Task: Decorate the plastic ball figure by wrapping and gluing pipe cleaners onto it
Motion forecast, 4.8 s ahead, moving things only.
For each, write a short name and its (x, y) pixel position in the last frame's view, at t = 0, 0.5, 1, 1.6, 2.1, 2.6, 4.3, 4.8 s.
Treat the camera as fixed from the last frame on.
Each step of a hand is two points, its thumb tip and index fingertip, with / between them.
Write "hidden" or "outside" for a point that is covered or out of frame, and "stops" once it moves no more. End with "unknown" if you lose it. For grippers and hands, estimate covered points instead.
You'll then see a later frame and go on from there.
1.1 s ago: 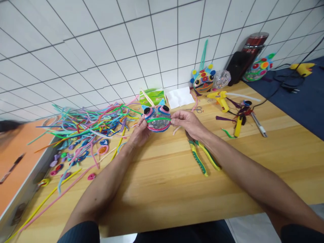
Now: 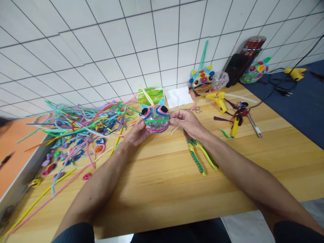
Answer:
green pipe cleaner: (158, 121) (164, 122) (161, 120) (164, 118) (169, 120) (168, 126) (166, 131) (166, 131)
yellow hot glue gun: (218, 99) (218, 99) (218, 99) (218, 99) (218, 99) (218, 99) (183, 118) (175, 124)
left hand: (146, 122)/(150, 109) (152, 124)/(154, 111) (147, 123)/(153, 110) (154, 121)/(151, 109) (161, 126)/(155, 107) (157, 123)/(154, 108) unknown
right hand: (167, 121)/(171, 119) (170, 120)/(175, 118) (169, 120)/(174, 119) (166, 117)/(169, 116) (167, 116)/(172, 115) (166, 122)/(171, 116) (176, 127)/(180, 126) (171, 130)/(182, 132)

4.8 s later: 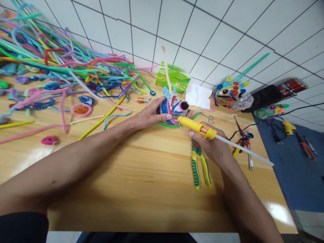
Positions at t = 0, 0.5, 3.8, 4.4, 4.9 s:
green pipe cleaner: (173, 126) (173, 126) (173, 126) (189, 122) (187, 118)
yellow hot glue gun: (199, 128) (198, 127) hidden (234, 119) (234, 119)

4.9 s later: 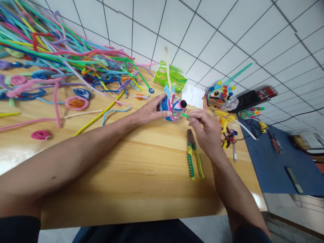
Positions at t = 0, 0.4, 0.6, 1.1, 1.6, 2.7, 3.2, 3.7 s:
green pipe cleaner: (185, 115) (180, 114) stops
right hand: (188, 119)/(182, 118) (181, 114)/(180, 116) (180, 114)/(179, 116) (179, 112)/(179, 115) (179, 113)/(178, 116) (180, 115)/(178, 117) stops

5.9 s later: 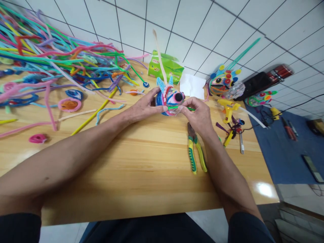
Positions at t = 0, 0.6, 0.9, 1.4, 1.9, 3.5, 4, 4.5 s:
plastic ball figure with blue ears: (169, 101) (169, 102) (169, 101) (167, 99) (169, 98) (170, 94) stops
green pipe cleaner: (175, 107) (174, 109) (173, 109) (170, 106) (171, 103) (172, 101) (175, 100) (172, 101)
left hand: (169, 111)/(168, 93) (170, 112)/(168, 95) (171, 112)/(167, 96) (173, 114)/(167, 92) (172, 111)/(169, 88) (173, 102)/(164, 82) (172, 98)/(167, 83) (174, 105)/(165, 86)
right hand: (179, 107)/(182, 109) (178, 108)/(180, 110) (177, 108)/(180, 110) (178, 106)/(179, 109) (181, 104)/(183, 105) (176, 101)/(184, 95) (186, 101)/(186, 106) (186, 101)/(187, 106)

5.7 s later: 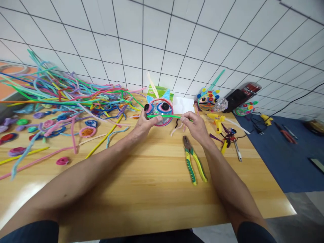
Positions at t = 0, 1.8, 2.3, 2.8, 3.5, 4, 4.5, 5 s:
plastic ball figure with blue ears: (159, 112) (165, 114) (168, 115) stops
left hand: (163, 117)/(156, 105) (168, 123)/(163, 107) (161, 114)/(165, 105) (165, 118)/(163, 105) (169, 127)/(161, 111) stops

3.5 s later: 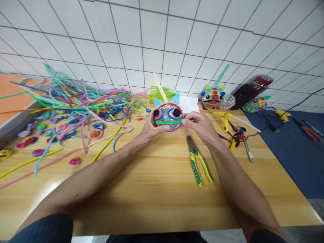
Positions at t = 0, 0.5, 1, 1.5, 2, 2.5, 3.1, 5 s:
plastic ball figure with blue ears: (169, 117) (168, 116) (168, 116) (169, 116) (169, 122) (167, 125) (165, 128) (162, 125)
green pipe cleaner: (170, 122) (170, 122) (170, 122) (170, 122) (171, 127) (170, 129) (178, 129) (177, 114)
left hand: (170, 127)/(163, 112) (172, 126)/(163, 111) (170, 126)/(163, 111) (170, 127)/(163, 112) (172, 131)/(164, 119) (167, 135)/(161, 121) (167, 135)/(168, 112) (163, 128)/(162, 115)
right hand: (179, 121)/(185, 123) (178, 122)/(186, 123) (179, 122)/(185, 125) (178, 122)/(185, 124) (179, 125)/(185, 126) (177, 127)/(181, 128) (171, 130)/(174, 131) unknown

